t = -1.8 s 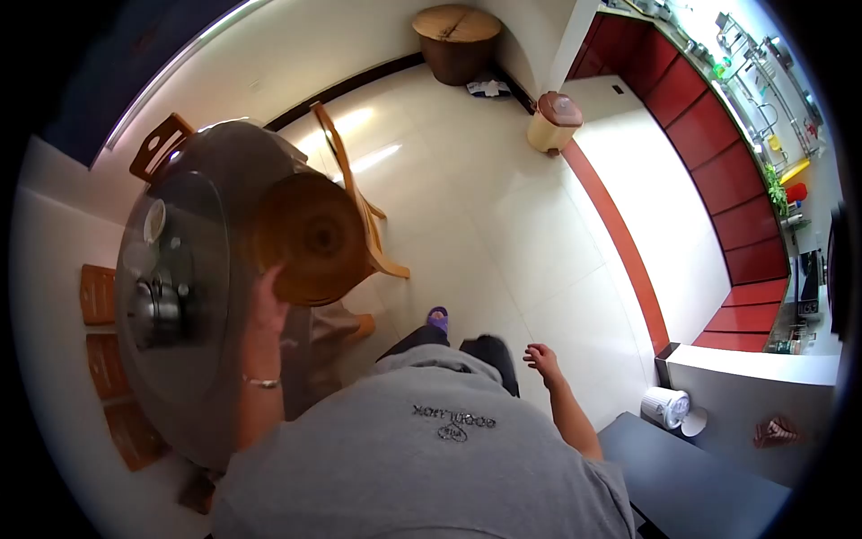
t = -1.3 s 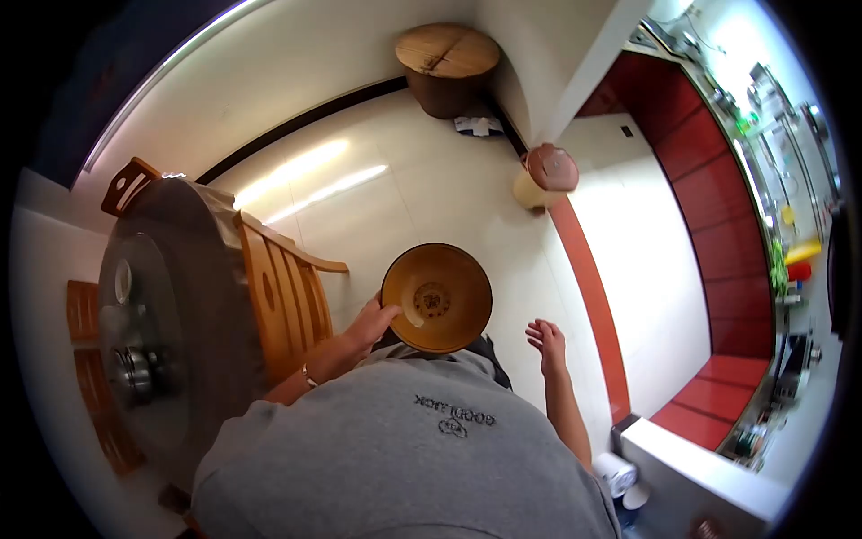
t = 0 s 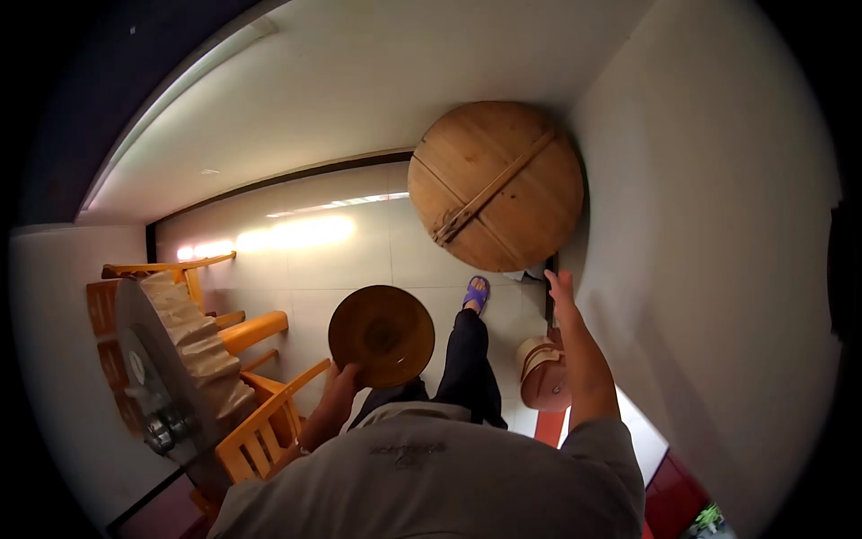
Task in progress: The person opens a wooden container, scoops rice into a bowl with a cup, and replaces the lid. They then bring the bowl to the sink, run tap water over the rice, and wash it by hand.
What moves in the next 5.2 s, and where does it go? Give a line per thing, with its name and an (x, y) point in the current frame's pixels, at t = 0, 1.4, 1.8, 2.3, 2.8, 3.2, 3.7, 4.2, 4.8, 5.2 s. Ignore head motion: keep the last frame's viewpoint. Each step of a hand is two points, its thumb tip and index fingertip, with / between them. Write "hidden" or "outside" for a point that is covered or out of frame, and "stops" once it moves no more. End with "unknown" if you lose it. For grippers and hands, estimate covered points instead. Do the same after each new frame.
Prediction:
yellow ceramic bowl: (381, 336) (353, 257) (370, 248) (387, 245) (387, 250) (385, 250) (396, 239) (464, 195) (487, 191) (453, 199)
round wooden lid: (496, 186) (416, 192) (425, 179) (425, 154) stops
white plastic cup: hidden (494, 209) (494, 209) (494, 209) (480, 213) (491, 164) (473, 204) (511, 170) (514, 174) (523, 165)
left hand: (359, 363)/(360, 351) (331, 280)/(337, 274) (350, 266)/(355, 261) (373, 258)/(376, 253) (376, 262)/(378, 259) (377, 262)/(376, 258) (381, 251)/(383, 247) (443, 203)/(439, 193) (466, 202)/(466, 196) (428, 214)/(431, 214)
right hand: (544, 269)/(560, 266) (422, 208)/(434, 212) (427, 211)/(433, 214) (485, 197)/(483, 197) (478, 214)/(486, 207) (483, 177)/(492, 161) (481, 202)/(484, 199) (517, 180)/(524, 166) (517, 195)/(524, 176) (520, 177)/(539, 171)

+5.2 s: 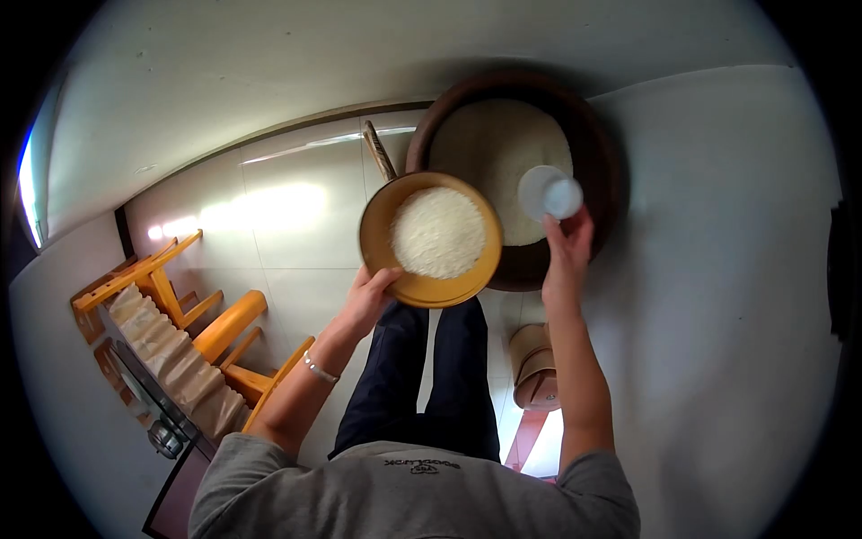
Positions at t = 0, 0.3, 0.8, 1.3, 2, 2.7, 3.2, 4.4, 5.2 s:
yellow ceramic bowl: (431, 239) (372, 280) (371, 283) (367, 285) (432, 251) (458, 240) (454, 232) (359, 244) (400, 235)
white plastic cup: (550, 195) (497, 233) (494, 211) (481, 206) (533, 227) (515, 241) (534, 229) (489, 225) (415, 230)
left hand: (393, 270)/(399, 261) (351, 308)/(359, 300) (347, 312)/(354, 303) (348, 311)/(351, 302) (392, 278)/(397, 267) (419, 266)/(424, 250) (417, 260)/(422, 246) (337, 279)/(341, 269) (374, 263)/(377, 247)
right hand: (543, 222)/(572, 202) (493, 235)/(510, 227) (481, 218)/(509, 206) (480, 212)/(483, 200) (525, 265)/(566, 218) (491, 280)/(550, 235) (502, 268)/(572, 229) (484, 222)/(507, 226) (408, 261)/(437, 219)

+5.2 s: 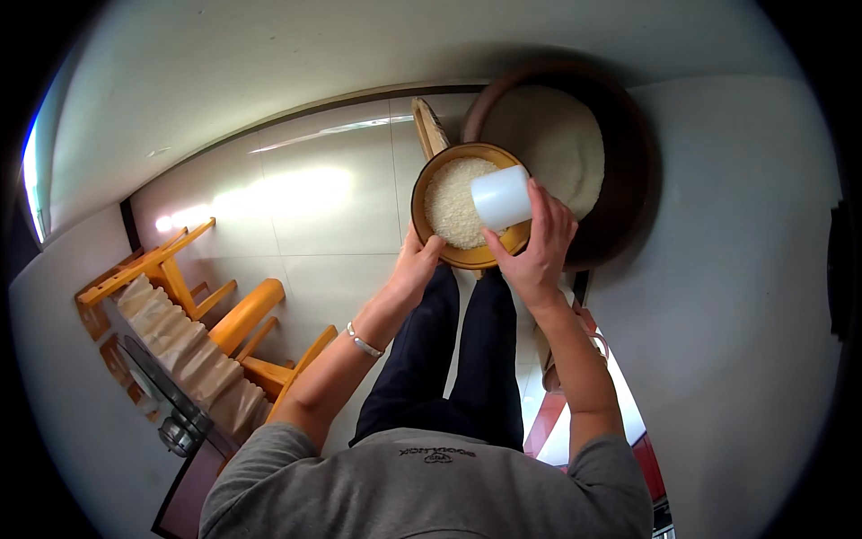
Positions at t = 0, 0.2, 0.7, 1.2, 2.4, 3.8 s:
yellow ceramic bowl: (469, 206) (487, 207) (455, 221) (423, 219) (469, 275) (551, 531)
round wooden lid: (431, 131) (431, 131) (431, 131) (431, 131) (615, 188) outside
white plastic cup: (502, 197) (520, 203) (582, 188) (525, 188) hidden hidden
left hand: (443, 234)/(442, 219) (455, 233)/(453, 220) (426, 248)/(431, 242) (403, 256)/(405, 250) (437, 316)/(440, 304) outside/(558, 529)
right hand: (493, 229)/(536, 184) (503, 235)/(550, 188) (595, 202)/(606, 187) (493, 266)/(504, 254) (653, 238)/(636, 229) (527, 533)/(538, 525)

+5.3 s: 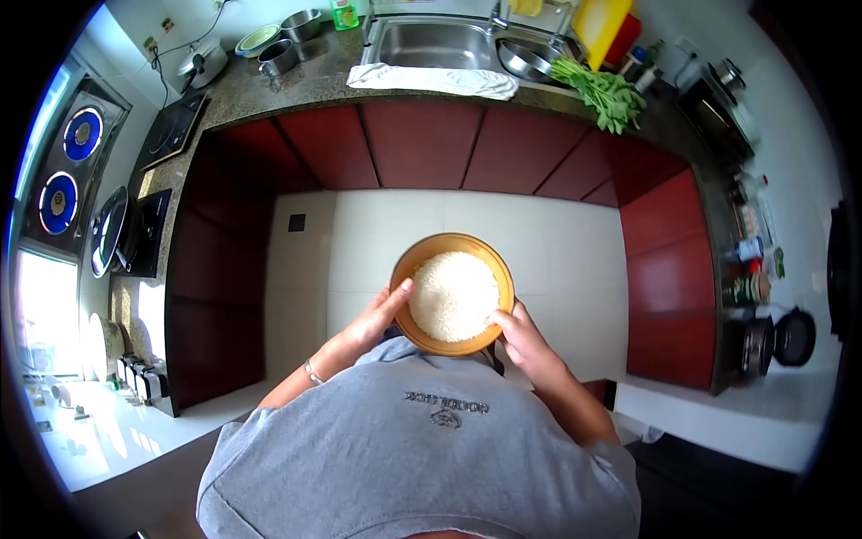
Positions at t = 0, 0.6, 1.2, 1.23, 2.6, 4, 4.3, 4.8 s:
yellow ceramic bowl: (453, 294) (435, 96) (431, 47) (430, 45) (441, 34) (434, 66) stops
left hand: (409, 282)/(410, 283) (401, 83)/(404, 94) (413, 44)/(409, 49) (413, 42)/(408, 47) (429, 34)/(425, 36) (389, 73)/(376, 79) (353, 126)/(344, 137) (242, 261)/(246, 263)
right hand: (488, 314)/(483, 296) (462, 103)/(458, 105) (508, 20)/(507, 27) (508, 19)/(510, 24) (457, 39)/(454, 42) (445, 73)/(447, 78) (448, 59)/(447, 53) (296, 130)/(284, 127)

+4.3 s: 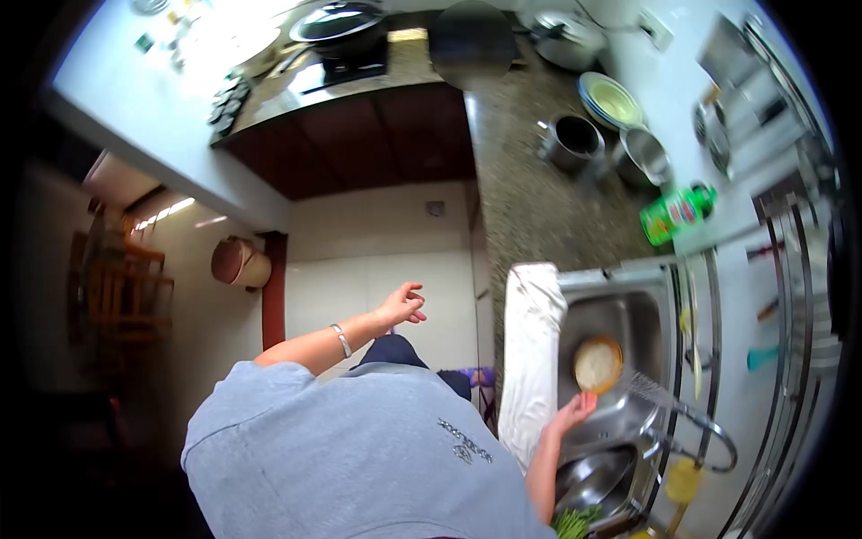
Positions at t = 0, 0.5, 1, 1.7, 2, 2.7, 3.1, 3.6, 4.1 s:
left hand: (421, 300)/(420, 287) (265, 215)/(273, 215) (191, 117)/(185, 106) (183, 70)/(185, 59) (182, 72)/(185, 59) (315, 96)/(321, 92) (425, 202)/(439, 199) (591, 348)/(589, 340) (587, 352)/(591, 348)
right hand: (578, 398)/(594, 393) (396, 231)/(399, 212) (358, 118)/(358, 111) (319, 98)/(325, 95) (317, 103)/(324, 99) (375, 255)/(386, 250) (422, 403)/(430, 399) (463, 451)/(469, 447) (519, 477)/(522, 471)

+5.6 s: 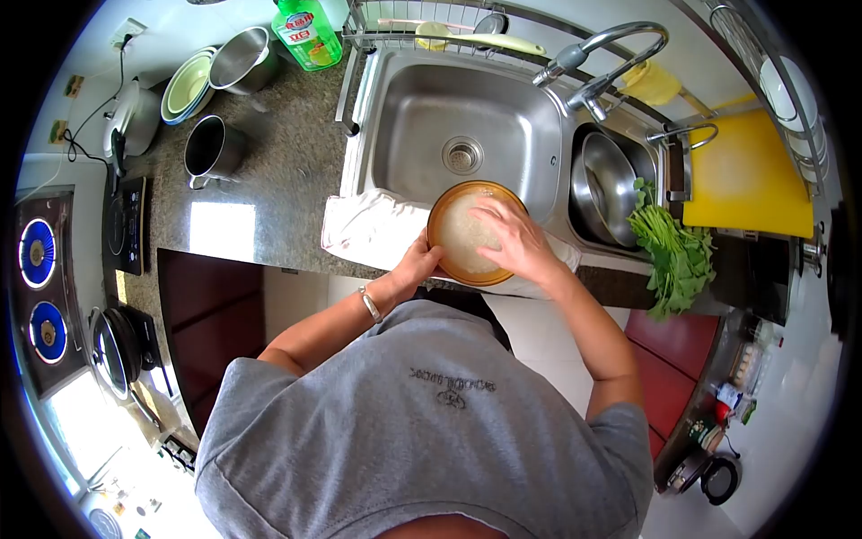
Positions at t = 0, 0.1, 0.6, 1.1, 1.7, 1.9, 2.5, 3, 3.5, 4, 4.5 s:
right hand: (483, 249)/(475, 209) (488, 263)/(471, 217) (480, 255)/(468, 242) (490, 266)/(485, 224) (475, 268)/(468, 235) (470, 262)/(463, 234) (470, 250)/(475, 236) (483, 261)/(479, 226) (477, 254)/(478, 239) (480, 275)/(471, 265) (475, 260)/(470, 227)

